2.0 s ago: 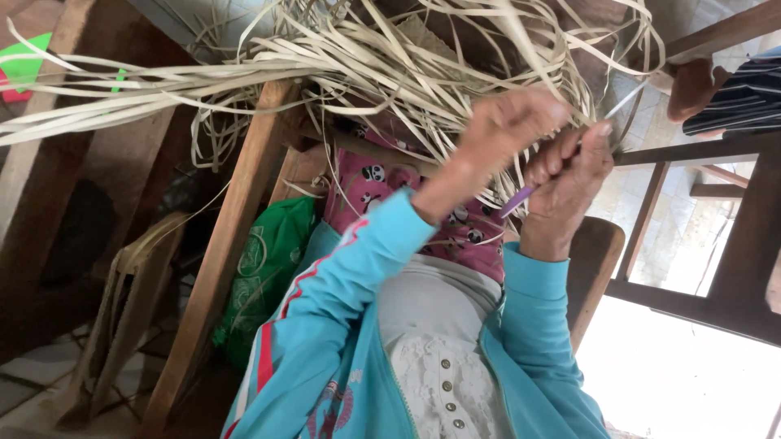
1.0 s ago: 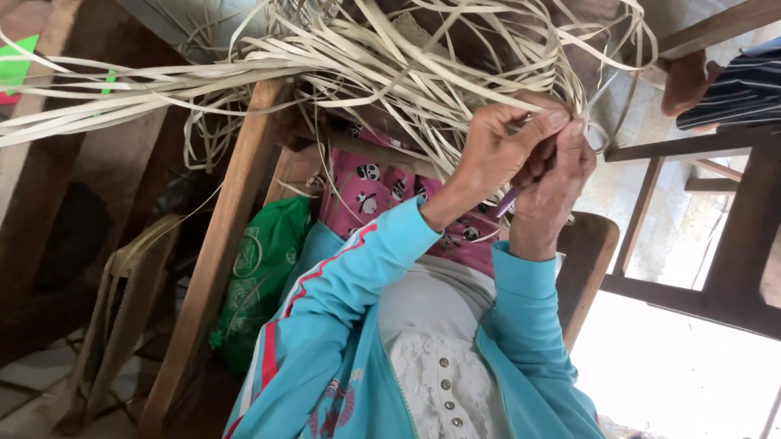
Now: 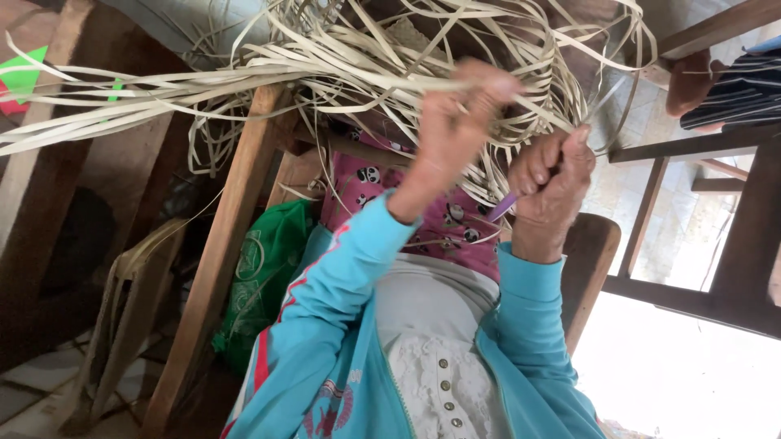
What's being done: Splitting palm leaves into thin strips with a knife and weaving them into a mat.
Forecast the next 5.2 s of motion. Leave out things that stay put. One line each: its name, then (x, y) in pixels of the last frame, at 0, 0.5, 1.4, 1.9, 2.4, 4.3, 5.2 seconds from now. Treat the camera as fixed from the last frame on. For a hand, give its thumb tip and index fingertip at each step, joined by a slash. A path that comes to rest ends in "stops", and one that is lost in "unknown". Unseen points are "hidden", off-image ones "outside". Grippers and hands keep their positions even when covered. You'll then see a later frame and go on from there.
knife with purple handle: (552, 156) (557, 155) (482, 169) (555, 167) (535, 164) (506, 145) (492, 131)
single palm leaf strip: (488, 88) (528, 108) (411, 110) (469, 94) (471, 49) (437, 46) (491, 95)
left hand: (497, 86)/(513, 91) (510, 99)/(527, 86) (491, 111)/(502, 111) (415, 67)/(441, 71) (462, 71)/(469, 65) (373, 39)/(375, 44) (479, 81)/(480, 103)
right hand: (587, 132)/(548, 165) (591, 134)/(552, 167) (532, 128)/(480, 173) (594, 135)/(559, 176) (532, 136)/(506, 133) (493, 143)/(495, 144) (494, 95)/(478, 123)

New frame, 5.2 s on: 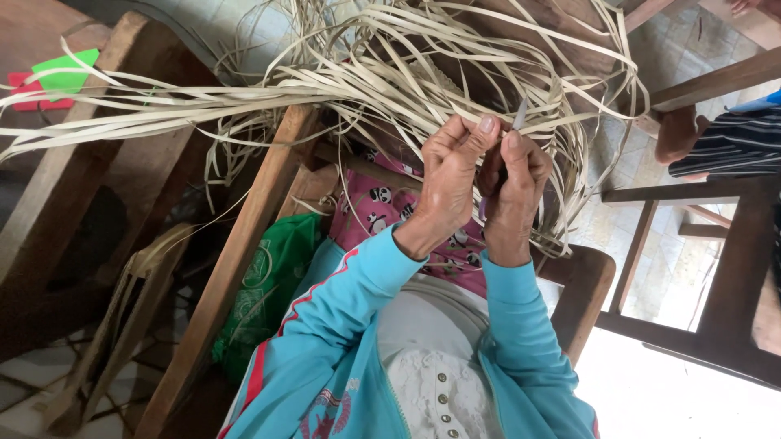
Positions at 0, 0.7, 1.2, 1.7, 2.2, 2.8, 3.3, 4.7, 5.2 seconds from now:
knife with purple handle: (505, 161) (545, 196) (647, 197) (495, 204) (496, 206) (553, 202) (571, 202) (540, 198) (556, 220)
single palm leaf strip: (506, 129) (476, 122) (458, 106) (501, 149) (484, 145) (479, 133) (462, 104) (513, 144) (468, 122)
left hand: (497, 116)/(496, 135) (404, 80)/(402, 97) (291, 41)/(298, 52) (503, 171)/(517, 170) (507, 168)/(509, 168) (391, 82)/(403, 89) (366, 69)/(381, 41) (490, 109)/(491, 125) (372, 59)/(380, 75)
right hand: (509, 129)/(492, 153) (566, 168)/(537, 200) (695, 186)/(637, 216) (534, 155)/(494, 195) (514, 170)/(498, 204) (584, 168)/(559, 200) (620, 159)/(586, 189) (568, 170)/(530, 208) (587, 194)/(552, 225)

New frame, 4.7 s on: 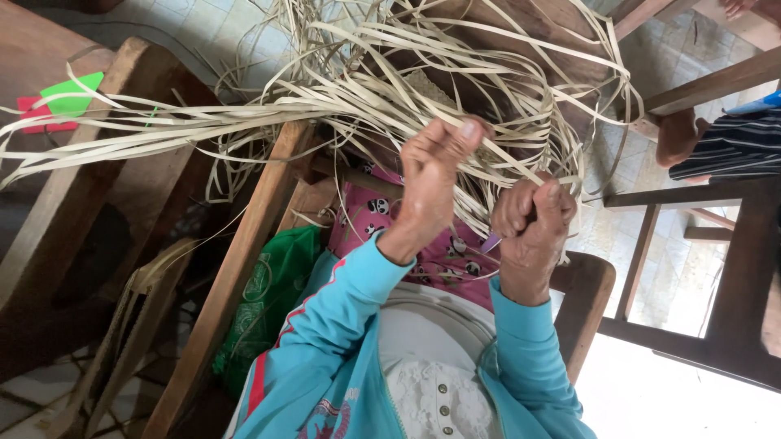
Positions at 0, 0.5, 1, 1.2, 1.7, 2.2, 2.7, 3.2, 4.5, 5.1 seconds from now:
knife with purple handle: (532, 207) (549, 229) (491, 215) (480, 225) (503, 203) (539, 204) (523, 206) (525, 190) (536, 155) (488, 196)
single palm leaf strip: (503, 155) (458, 134) (468, 138) (461, 142) (465, 165) (459, 144) (482, 149) (525, 164) (549, 148) (500, 107)
left hand: (478, 121)/(480, 137) (364, 76)/(371, 91) (495, 167)/(505, 163) (492, 178)/(505, 172) (487, 170)/(493, 169) (385, 118)/(386, 119) (493, 184)/(502, 134) (523, 157)/(519, 166) (535, 108)/(530, 133) (498, 52)/(505, 70)
right hand: (558, 179)/(523, 217) (578, 202)/(545, 233) (523, 165)/(492, 199) (498, 176)/(487, 206) (526, 171)/(505, 209) (564, 179)/(542, 213) (555, 166)/(530, 203) (531, 171)/(513, 190) (515, 134)/(524, 169) (459, 185)/(473, 200)

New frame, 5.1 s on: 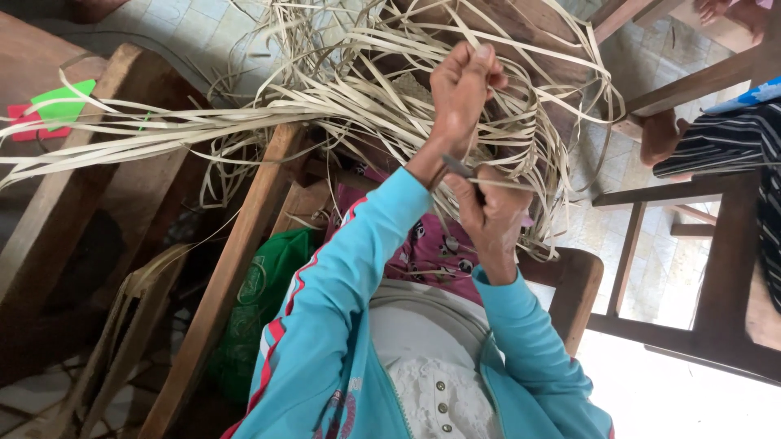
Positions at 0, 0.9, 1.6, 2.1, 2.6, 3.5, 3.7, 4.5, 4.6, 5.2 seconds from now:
knife with purple handle: (478, 190) (465, 204) (469, 196) (507, 214) (505, 215) (506, 160) (489, 175) (514, 209) (507, 209) (553, 215)
single palm leaf strip: (488, 104) (426, 109) (412, 159) (446, 188) (451, 149) (513, 158) (492, 155) (455, 127) (464, 142) (514, 186)
left hand: (485, 51)/(492, 69) (403, 28)/(406, 41) (457, 170)/(468, 186) (387, 170)/(401, 207) (357, 121)/(377, 134) (491, 89)/(505, 117) (477, 75)/(491, 98) (408, 57)/(435, 79) (428, 82)/(448, 94) (467, 191)/(474, 201)
right hand: (451, 180)/(464, 195) (446, 194)/(454, 227) (473, 165)/(464, 203) (509, 193)/(498, 234) (531, 182)/(507, 220) (485, 150)/(489, 156) (466, 165)/(476, 189) (509, 191)/(492, 198) (498, 187)/(481, 176) (543, 180)/(529, 191)

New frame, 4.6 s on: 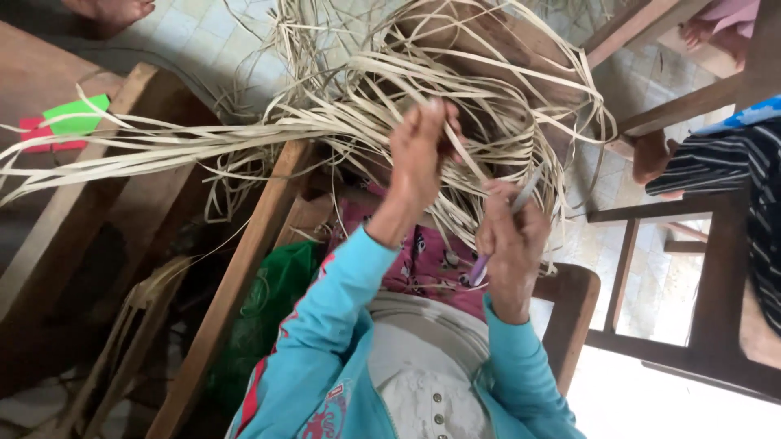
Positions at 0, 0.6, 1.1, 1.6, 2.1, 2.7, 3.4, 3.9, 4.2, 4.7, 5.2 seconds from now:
knife with purple handle: (508, 222) (550, 228) (483, 238) (425, 257) (436, 239) (519, 127) (504, 112) (506, 115) (507, 117) (503, 127) (499, 121)
single palm leaf strip: (466, 159) (514, 200) (466, 211) (430, 145) (437, 93) (483, 112) (492, 108) (495, 112) stops
left hand: (432, 102)/(451, 113) (469, 205)/(475, 214) (479, 207)/(489, 200) (426, 153)/(435, 154) (430, 104)/(441, 102) (473, 111)/(478, 106) (496, 101)/(501, 84) (501, 101)/(506, 84) (495, 105)/(503, 89) (495, 106)/(500, 93) (500, 105)/(502, 96)
right hand: (498, 201)/(483, 190) (541, 195)/(527, 205) (452, 235)/(450, 243) (400, 228)/(406, 248) (440, 245)/(431, 255) (515, 138)/(503, 128) (504, 122)/(502, 106) (506, 126)/(505, 110) (505, 127)/(504, 114) (507, 132)/(508, 124) (509, 126)/(504, 113)

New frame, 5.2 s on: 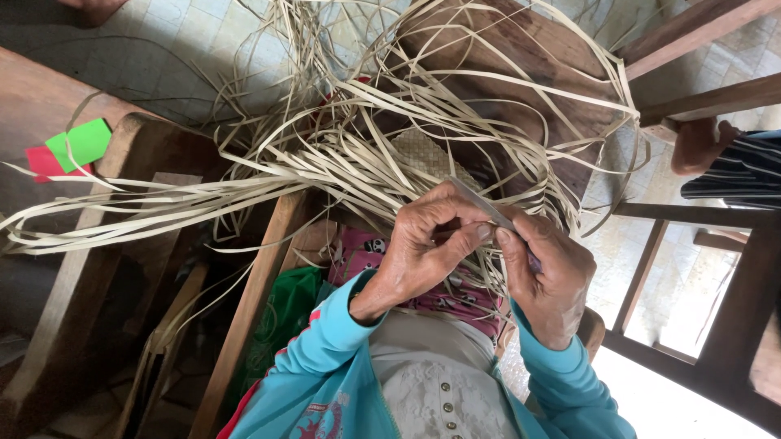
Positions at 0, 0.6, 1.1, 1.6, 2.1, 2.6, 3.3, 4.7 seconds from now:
single palm leaf strip: (493, 226) (491, 226) (490, 227) (490, 227) (490, 227) (489, 225) (487, 220) (473, 223)
left hand: (496, 228)/(499, 218) (493, 227)/(499, 218) (487, 230)/(494, 221) (489, 230)/(495, 222) (490, 228)/(495, 222) (487, 221)/(490, 218) (481, 218)/(485, 215) (469, 222)/(471, 215)
right hand: (509, 228)/(506, 214) (505, 226)/(499, 207) (501, 225)/(495, 208) (500, 225)/(497, 210) (499, 226)/(494, 210) (498, 228)/(493, 210) (504, 227)/(496, 208) (484, 233)/(481, 217)

